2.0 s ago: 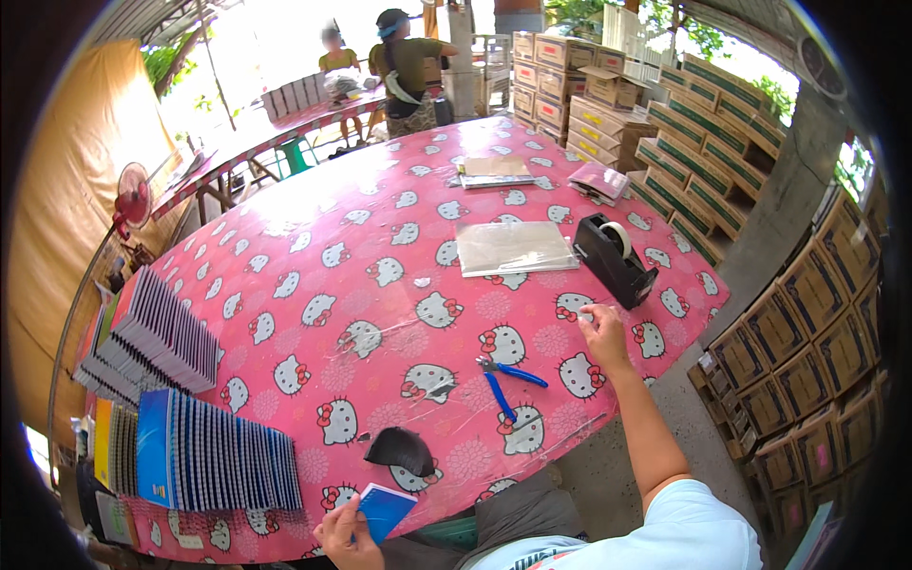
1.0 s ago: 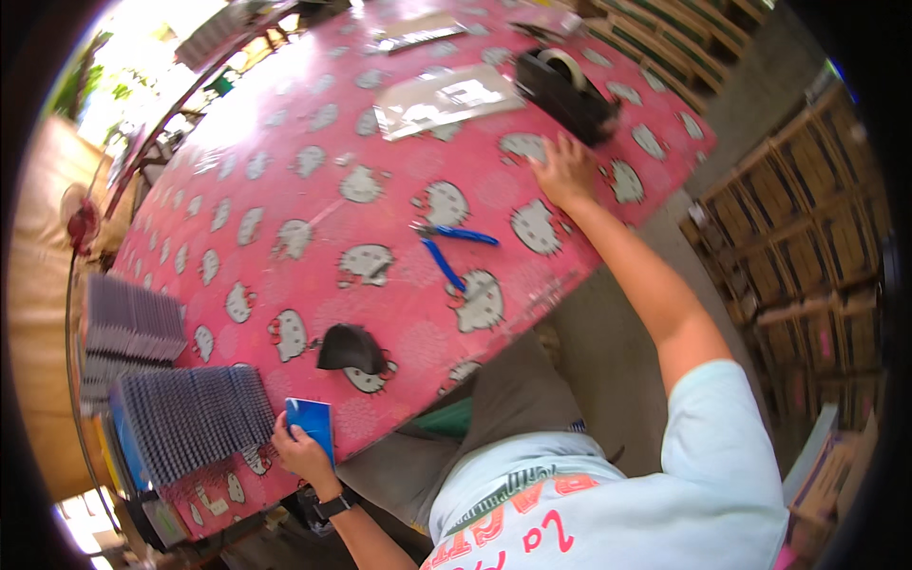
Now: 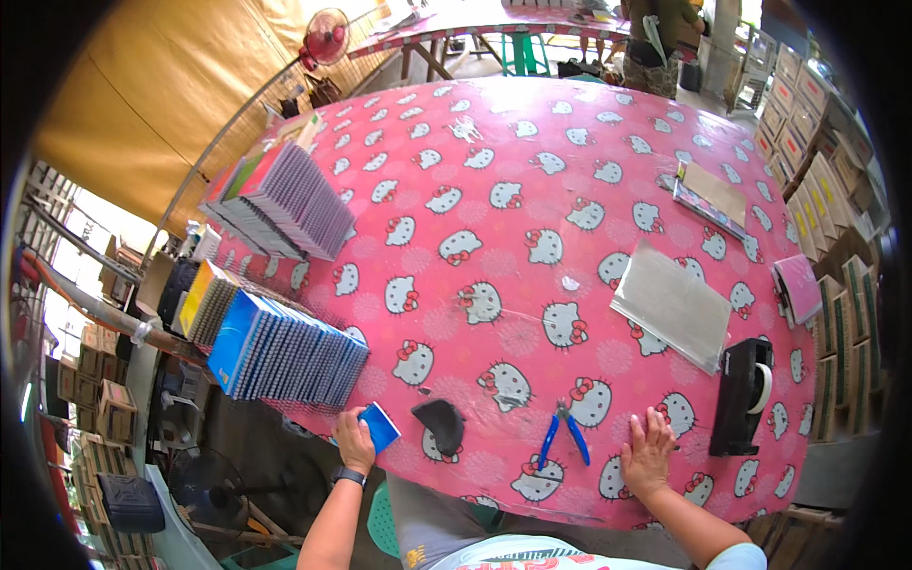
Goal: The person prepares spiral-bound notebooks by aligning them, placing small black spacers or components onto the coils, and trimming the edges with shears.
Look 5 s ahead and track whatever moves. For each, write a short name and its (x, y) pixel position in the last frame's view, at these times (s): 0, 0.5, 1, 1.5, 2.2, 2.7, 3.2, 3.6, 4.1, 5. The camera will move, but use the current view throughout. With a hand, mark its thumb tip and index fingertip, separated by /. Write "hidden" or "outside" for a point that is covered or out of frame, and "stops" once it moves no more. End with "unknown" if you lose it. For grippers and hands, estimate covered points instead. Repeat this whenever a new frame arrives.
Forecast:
small blue notebook: (378, 427) (369, 428) (369, 426) (365, 431) (459, 533) (419, 550) outside outside (409, 477) (414, 465)
green plastic stool: (385, 520) (385, 520) (385, 520) (385, 520) (385, 520) (388, 559) outside (299, 539) outside outside
filled white plastic bag: hidden hidden hidden hidden hidden (365, 366) (365, 366) (365, 366) (371, 356) (399, 325)
left hand: (363, 423)/(360, 410) (358, 422)/(354, 412) (357, 421)/(354, 410) (355, 425)/(347, 412) (444, 546)/(444, 543) (406, 554)/(408, 546) outside outside (400, 481)/(406, 480) (405, 469)/(409, 467)
right hand: (623, 448)/(636, 418) (610, 457)/(618, 427) (611, 452)/(619, 423) (624, 442)/(630, 413) (643, 401)/(644, 375) (665, 412)/(671, 387) (594, 531)/(582, 523) (494, 451)/(497, 449) (419, 341)/(425, 335) (418, 297)/(419, 295)

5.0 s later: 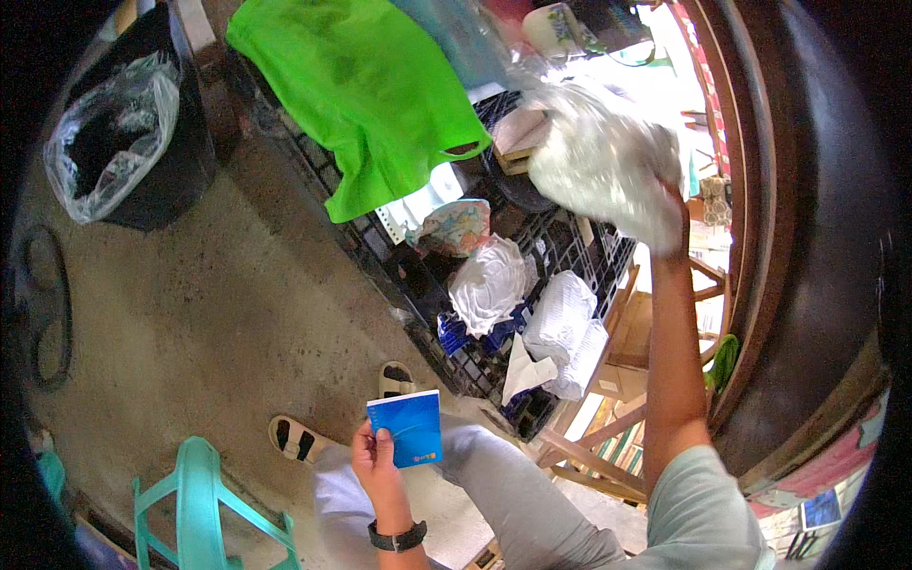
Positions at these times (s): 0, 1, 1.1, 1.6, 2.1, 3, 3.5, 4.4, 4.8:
small blue notebook: (405, 429) (377, 430) (376, 428) (383, 420) (309, 541) (792, 442) (761, 435) (784, 443) hidden
filled white plastic bag: (601, 164) (534, 251) (534, 251) (534, 251) (534, 251) hidden hidden hidden hidden
black spiral binding coil: hidden hidden hidden (526, 155) (631, 244) (775, 461) (749, 454) (734, 460) (827, 457)
curved black pad: (773, 451) (773, 451) (773, 451) (773, 451) (773, 451) (773, 451) (773, 451) (773, 451) (761, 492)
left hand: (376, 431)/(374, 422) (355, 429)/(353, 421) (355, 427)/(353, 419) (362, 421)/(360, 413) (290, 558)/(273, 537) (791, 446)/(792, 445) (753, 445)/(760, 436) (767, 456)/(777, 449) (847, 452)/(858, 444)
right hand: (654, 179)/(631, 163) (502, 136)/(510, 137) (499, 130)/(510, 136) (529, 137)/(527, 134) outside (774, 467)/(778, 455) (747, 457)/(754, 447) (746, 429)/(750, 415) (725, 490)/(762, 474)

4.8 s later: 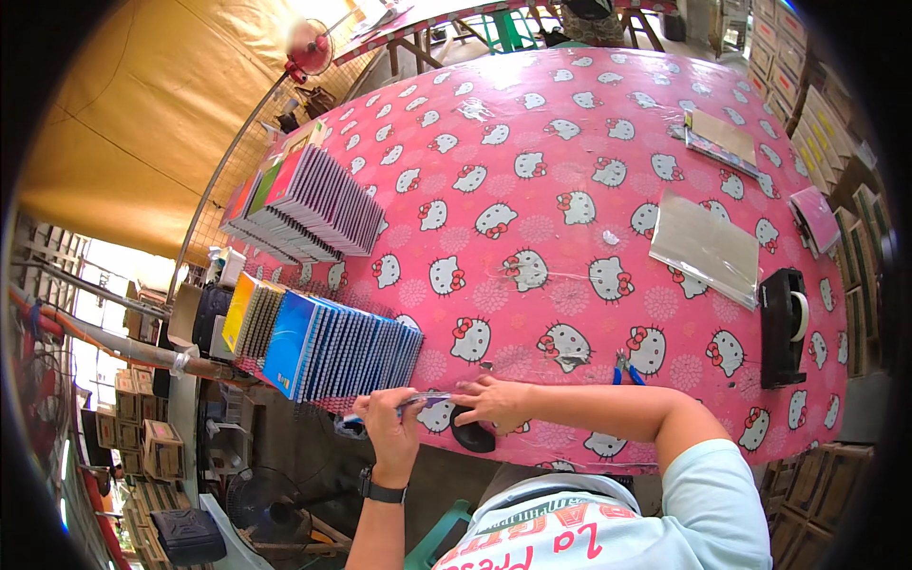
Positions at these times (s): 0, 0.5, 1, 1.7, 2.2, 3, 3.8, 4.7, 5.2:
small blue notebook: (403, 406) (501, 398) (506, 390) (510, 400) (499, 398) (513, 405) (506, 413) (407, 452) (324, 465)
black spiral binding coil: (463, 398) (580, 399) (571, 416) (571, 427) (558, 427) (524, 402) (523, 400) (404, 440) (324, 456)
curved black pad: (472, 432) (603, 353) (590, 343) (549, 396) (526, 408) (529, 373) (518, 371) stops
left hand: (422, 398)/(411, 391) (535, 407)/(533, 397) (533, 407)/(532, 397) (517, 413)/(515, 402) (499, 404)/(477, 364) (492, 402)/(492, 392) (475, 410)/(471, 394) (420, 448)/(407, 431) (330, 447)/(324, 431)
right hand: (496, 432)/(458, 421) (614, 354)/(614, 341) (572, 357)/(594, 327) (550, 416)/(547, 398) (530, 421)/(527, 400) (522, 403)/(520, 382) outside (403, 497)/(405, 391) (317, 460)/(311, 442)

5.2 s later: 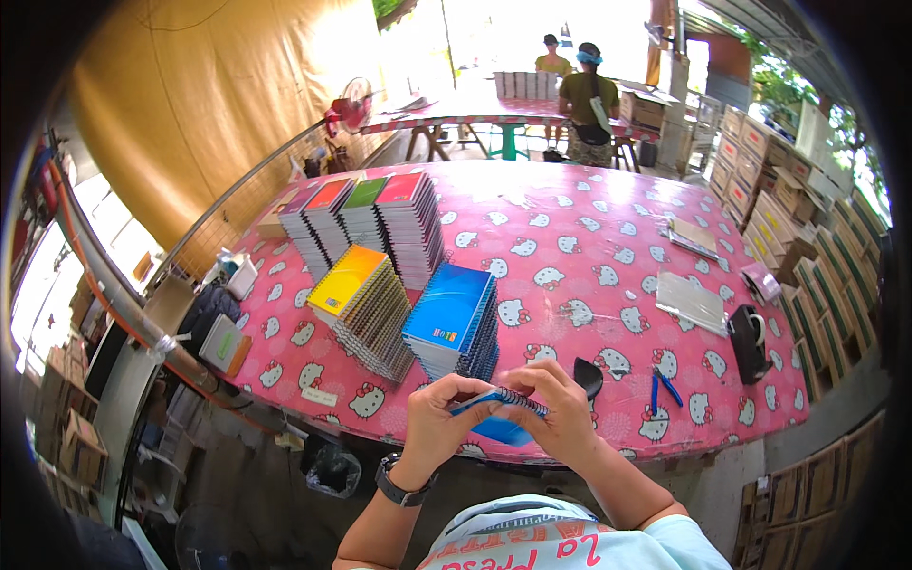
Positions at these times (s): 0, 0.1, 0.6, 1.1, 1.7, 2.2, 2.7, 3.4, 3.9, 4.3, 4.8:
small blue notebook: (499, 418) (490, 423) (468, 439) (467, 405) (481, 385) (440, 308) (443, 315) (442, 306) stops
black spiral binding coil: (513, 398) (501, 406) (464, 421) hidden hidden (480, 314) (470, 327) (466, 314) stops
blue-handled cutters: (661, 388) (661, 388) (661, 388) (661, 388) (661, 388) (661, 388) (661, 388) (661, 388) (648, 378) (576, 345) (482, 359)
left hand: (496, 404)/(489, 387) (489, 409)/(483, 393) (472, 426)/(467, 411) (468, 392)/(443, 363) (470, 381)/(455, 371) (429, 334)/(398, 305) (379, 316)/(401, 309) (360, 330)/(368, 327) (460, 365)/(424, 380) (452, 373)/(414, 394) (439, 369)/(422, 373)
right hand: (501, 406)/(504, 381) (493, 413)/(500, 389) (462, 437)/(481, 416) (476, 391)/(473, 376) (485, 376)/(483, 362) (479, 262)/(477, 257) (475, 271)/(465, 271) (576, 332)/(583, 328) (646, 397)/(653, 391) (563, 378)/(551, 358) (485, 384)/(494, 348)

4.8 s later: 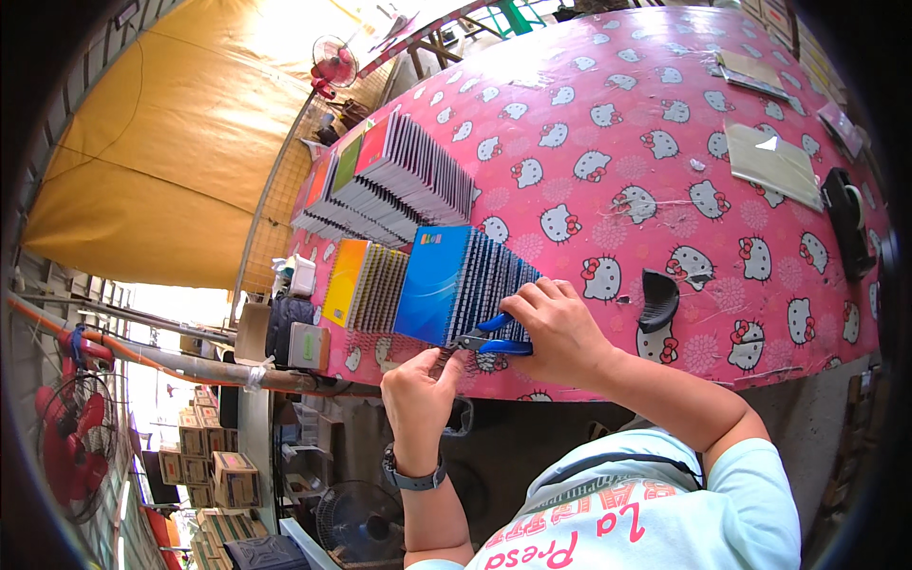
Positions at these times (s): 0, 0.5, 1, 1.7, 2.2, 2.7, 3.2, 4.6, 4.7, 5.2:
blue-handled cutters: (493, 336) (503, 334) (506, 336) (506, 344) (511, 344) (521, 336) (524, 336) (534, 336) stops
bunch of black coil offcuts: hidden hidden hidden (451, 365) (456, 366) (466, 366) (467, 362) (475, 360) (482, 360) (486, 360)
left hand: (455, 353)/(440, 359) (463, 356)/(447, 364) (462, 357)/(448, 363) (472, 359)/(456, 351) (477, 360)/(460, 354) (482, 362)/(468, 357) (481, 360)/(469, 358) (490, 358)/(484, 360) (495, 357)/(488, 362) (503, 357)/(495, 357)
right hand: (514, 354)/(512, 312) (518, 344)/(525, 315) (526, 346)/(522, 310) (533, 356)/(532, 326) (535, 357)/(533, 327) (537, 349)/(537, 311) (537, 344)/(545, 315) (551, 341)/(552, 317) (548, 349)/(551, 325) (552, 350)/(551, 325)

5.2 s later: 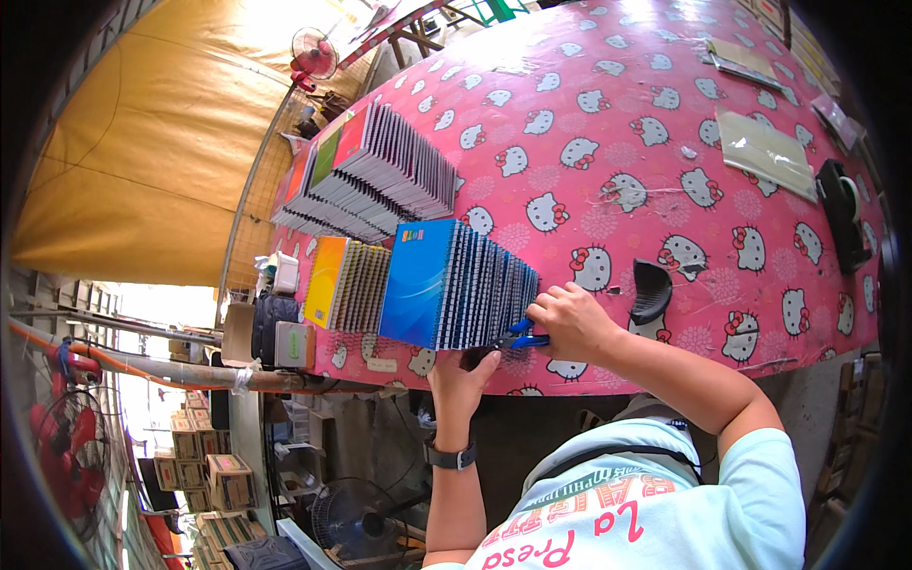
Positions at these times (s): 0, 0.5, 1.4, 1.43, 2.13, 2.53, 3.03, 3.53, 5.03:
blue-handled cutters: (519, 336) (516, 337) (525, 334) (524, 337) (532, 333) (531, 334) (528, 338) (531, 338) (542, 331)
bunch of black coil offcuts: (473, 358) (467, 360) (472, 363) (474, 361) (479, 360) (479, 361) (484, 361) (487, 362) (491, 364)
right hand: (542, 346)/(539, 319) (541, 343)/(537, 318) (544, 341)/(545, 317) (543, 341)/(544, 318) (550, 343)/(542, 312) (552, 343)/(548, 317) (549, 344)/(545, 322) (552, 343)/(549, 322) (561, 340)/(559, 317)

